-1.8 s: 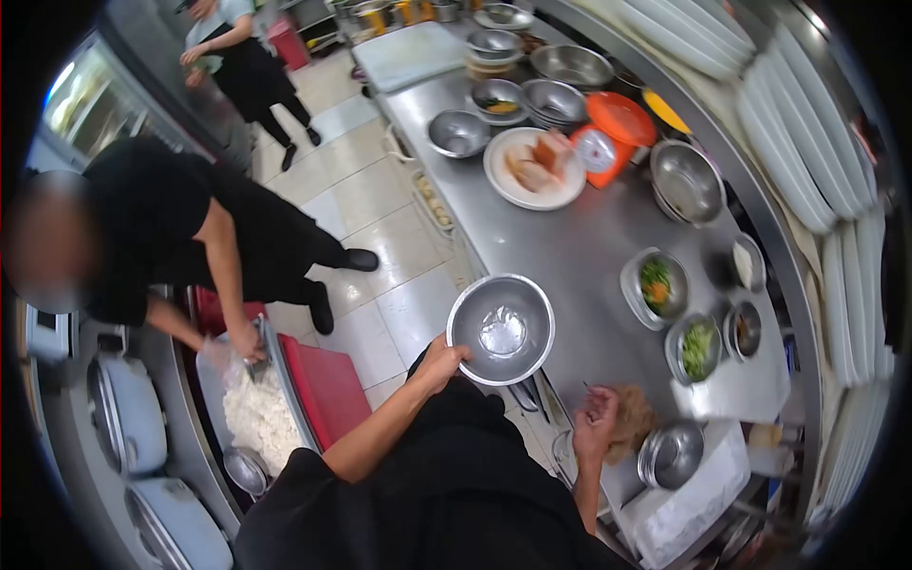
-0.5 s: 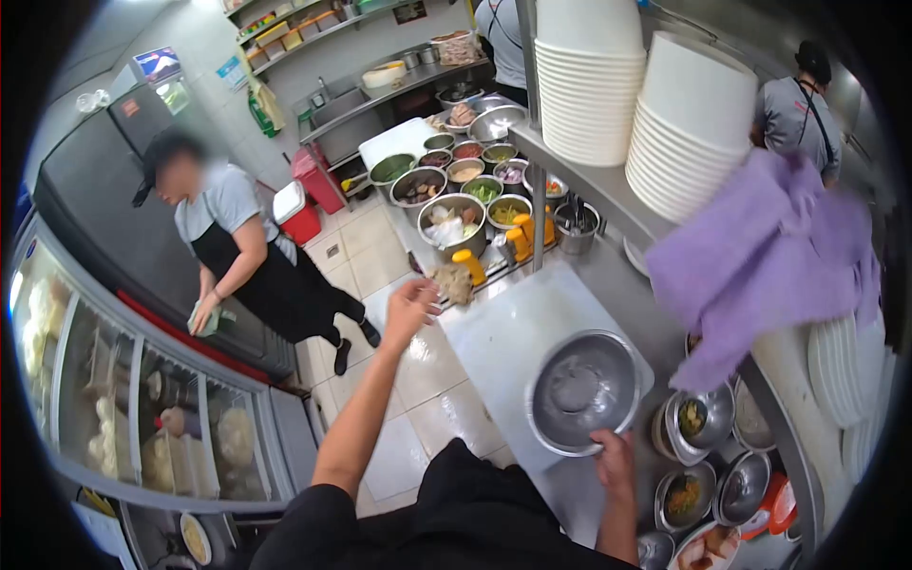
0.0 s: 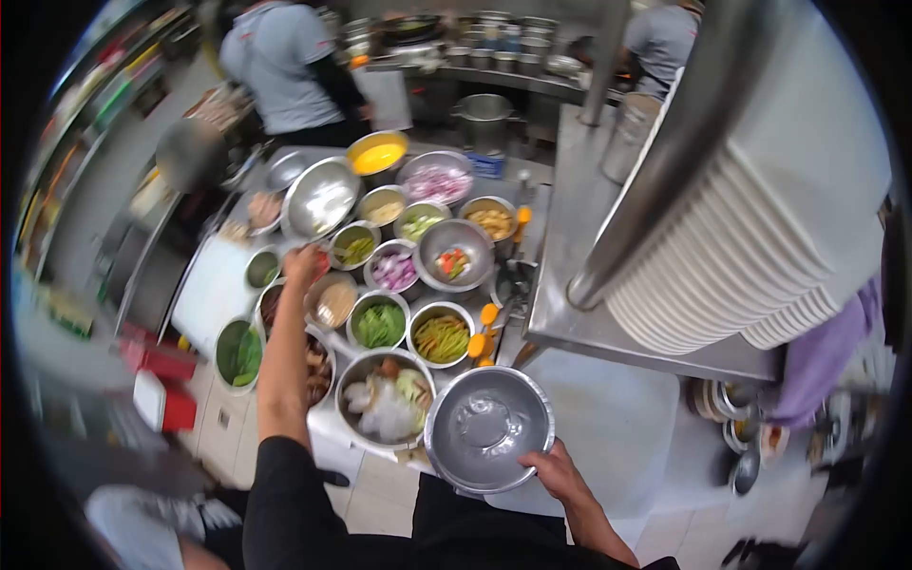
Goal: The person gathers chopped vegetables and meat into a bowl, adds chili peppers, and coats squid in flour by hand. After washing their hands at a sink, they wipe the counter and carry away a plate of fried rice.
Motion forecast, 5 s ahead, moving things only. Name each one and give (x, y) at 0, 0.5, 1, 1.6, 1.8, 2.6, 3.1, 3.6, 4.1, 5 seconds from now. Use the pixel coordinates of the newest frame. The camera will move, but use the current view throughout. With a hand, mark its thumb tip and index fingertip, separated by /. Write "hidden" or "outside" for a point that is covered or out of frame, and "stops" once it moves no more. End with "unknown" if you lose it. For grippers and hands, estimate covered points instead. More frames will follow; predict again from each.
steel mixing bowl: (489, 429) (432, 387) (491, 445) (717, 497) (767, 504) (452, 356) (445, 320) (437, 311) (394, 314) (362, 286)
metal spoon: hidden hidden hidden hidden hidden (330, 207) (310, 206) (312, 235) (294, 264) (259, 250)
left hand: (316, 241)/(318, 245) (340, 236)/(339, 242) (329, 238)/(323, 210) (362, 184)/(369, 188) (326, 191)/(337, 196) (305, 207)/(314, 208) (292, 209)/(304, 209) (302, 229)/(307, 229) (284, 254)/(292, 260) (245, 244)/(255, 246)
right hand: (522, 453)/(516, 438) (458, 428)/(460, 412) (507, 477)/(525, 447) (694, 537)/(692, 533) (747, 537)/(745, 529) (452, 403)/(465, 387) (438, 361)/(459, 350) (430, 348)/(453, 338) (394, 349)/(409, 336) (367, 316)/(382, 303)

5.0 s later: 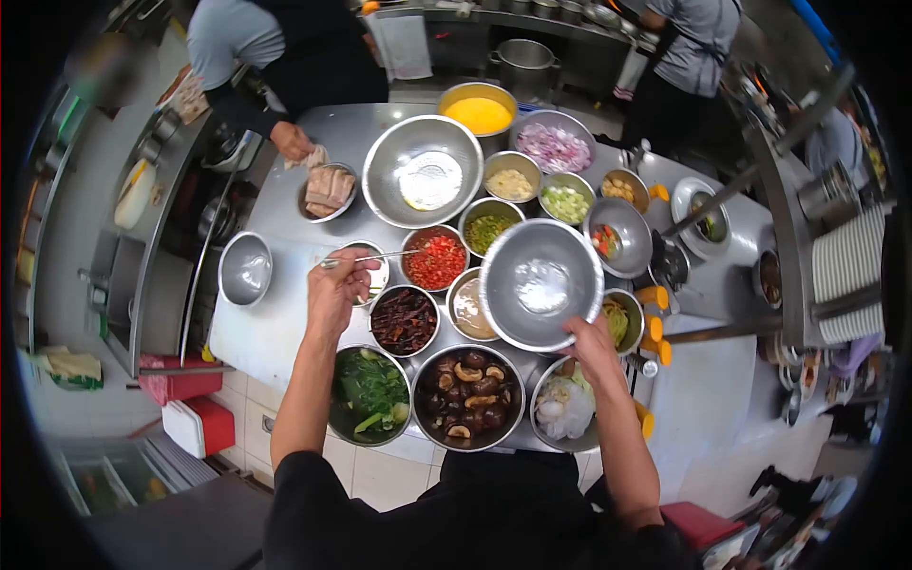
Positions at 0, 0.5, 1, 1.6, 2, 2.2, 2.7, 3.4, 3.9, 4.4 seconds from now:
steel mixing bowl: (540, 284) (595, 347) (739, 420) (797, 449) (817, 420) (830, 403) (848, 381) (857, 384) (860, 375) (855, 371)
spoonful of chopped red chili: hidden (591, 364) (733, 430) (793, 456) (816, 425) (828, 409) (846, 387) (855, 391) (857, 382) (853, 378)
handful of white squid pieces: hidden hidden hidden hidden hidden hidden hidden (851, 347) (851, 350) (870, 361)
left hand: (354, 252)/(369, 252) (383, 254)/(391, 257) unknown
right hand: (567, 321)/(565, 299) (622, 384)/(615, 366) unknown

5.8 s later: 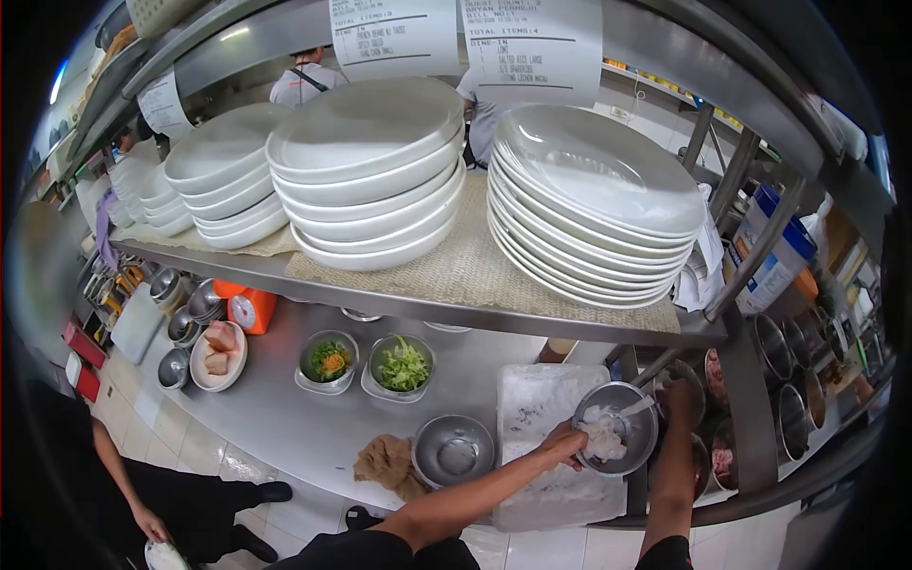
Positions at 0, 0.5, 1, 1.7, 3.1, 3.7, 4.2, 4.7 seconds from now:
steel mixing bowl: (614, 427) (609, 426) (577, 437) (559, 443) (514, 450) (536, 451) (326, 376) (221, 276)
handful of white squid pieces: (603, 433) (597, 434) (565, 449) (549, 453) (508, 458) (525, 460) (323, 387) (225, 279)
small clump of white squid: hidden hidden hidden hidden (673, 397) (561, 451) hidden hidden
left hand: (587, 440)/(593, 430) (583, 439)/(588, 431) (545, 450)/(547, 446) (524, 453)/(527, 448) (481, 463)/(487, 459) (498, 468)/(507, 463) (302, 400)/(315, 401) (220, 282)/(226, 284)
right hand: (655, 391)/(665, 384) (694, 392)/(696, 383) (656, 424)/(655, 416) (602, 417)/(604, 403) (686, 375)/(688, 373) (587, 445)/(584, 431) (343, 397)/(325, 378) (569, 452)/(574, 447)

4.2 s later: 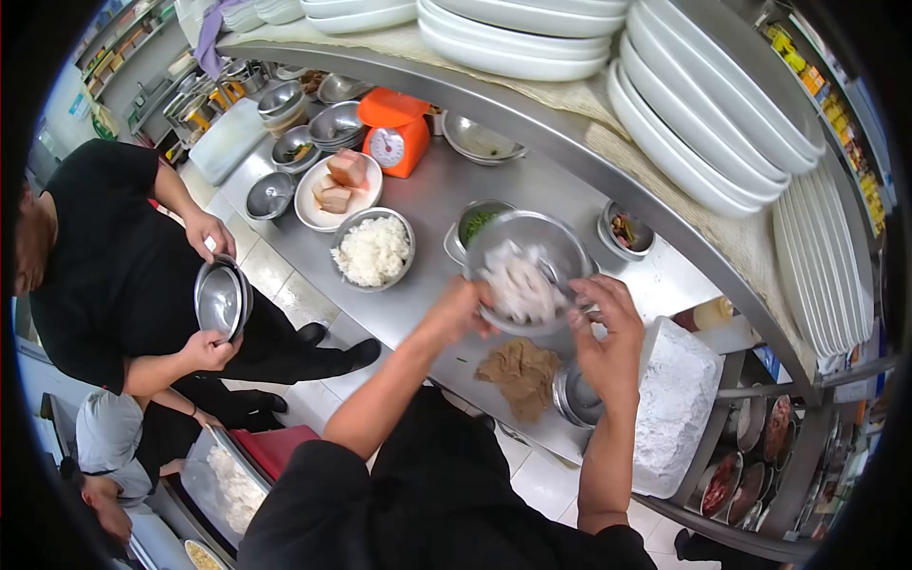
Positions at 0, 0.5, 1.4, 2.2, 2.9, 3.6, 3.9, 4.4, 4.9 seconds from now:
steel mixing bowl: (529, 271) (378, 101) (390, 122) (660, 434) (518, 402) (467, 368) (485, 369) stops
handful of white squid pieces: (520, 282) (383, 106) (393, 124) (653, 437) (502, 400) (452, 360) (468, 360) (476, 369) (478, 375)
left hand: (489, 290)/(498, 294) (376, 108)/(382, 112) (373, 139)/(382, 143) (635, 446)/(629, 439) (486, 424)/(490, 411) (443, 392)/(451, 383) (459, 390)/(470, 389) (467, 389)/(485, 390) (466, 389)/(481, 388)
right hand: (585, 319)/(577, 292) (679, 426)/(682, 423) (661, 429)/(675, 425) (696, 459)/(703, 443) (514, 414)/(502, 384) (460, 364)/(452, 349) (479, 375)/(471, 356) (479, 388)/(484, 346) (481, 369)/(481, 342)

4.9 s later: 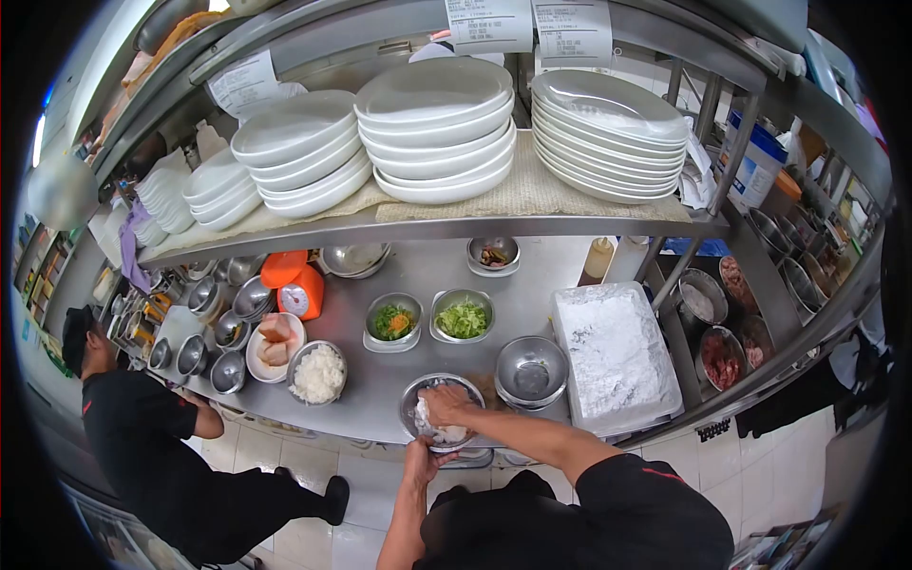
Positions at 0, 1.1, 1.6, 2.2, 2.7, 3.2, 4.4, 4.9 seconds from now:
left hand: (431, 435)/(446, 431) (422, 432)/(433, 430) (422, 433)/(432, 430) (427, 433)/(437, 433) (428, 437)/(440, 438) (427, 436)/(441, 436) (417, 435)/(419, 430) (417, 433)/(421, 427)
right hand: (433, 415)/(422, 397) (461, 418)/(445, 405) (436, 412)/(412, 396) (434, 408)/(421, 396) (459, 421)/(424, 409) (438, 410)/(422, 389) (434, 410)/(421, 387) (424, 424)/(425, 398)

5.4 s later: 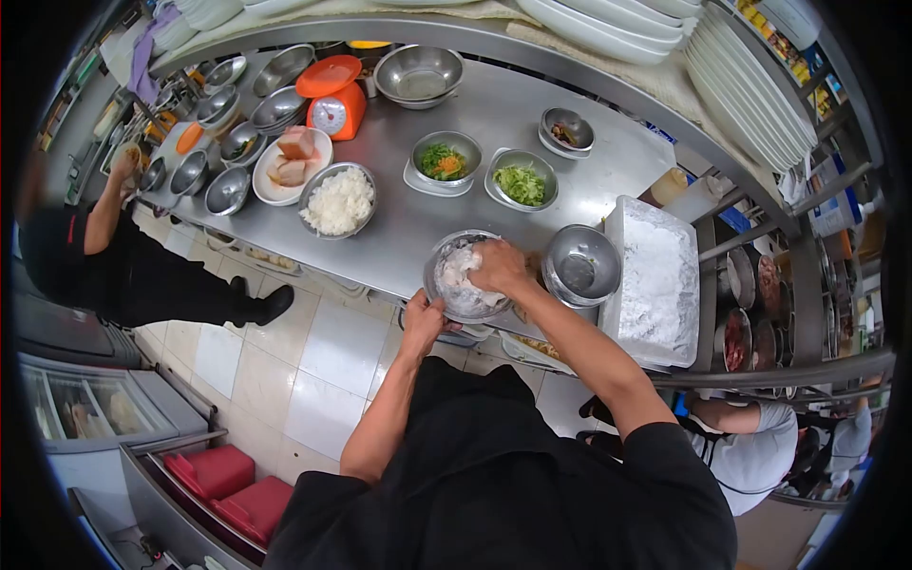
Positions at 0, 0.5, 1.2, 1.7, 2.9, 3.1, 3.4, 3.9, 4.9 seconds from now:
handful of white squid pieces: (462, 275) (459, 275) (455, 275) (456, 278) (454, 274) (450, 274) (447, 273) (441, 271) (449, 279)
right hand: (473, 273)/(473, 249) (474, 279)/(467, 251) (457, 272)/(461, 259) (488, 275)/(449, 244) (446, 280)/(452, 255) (455, 277)/(452, 260) (462, 285)/(451, 262) (455, 277)/(455, 267) (459, 285)/(448, 264)

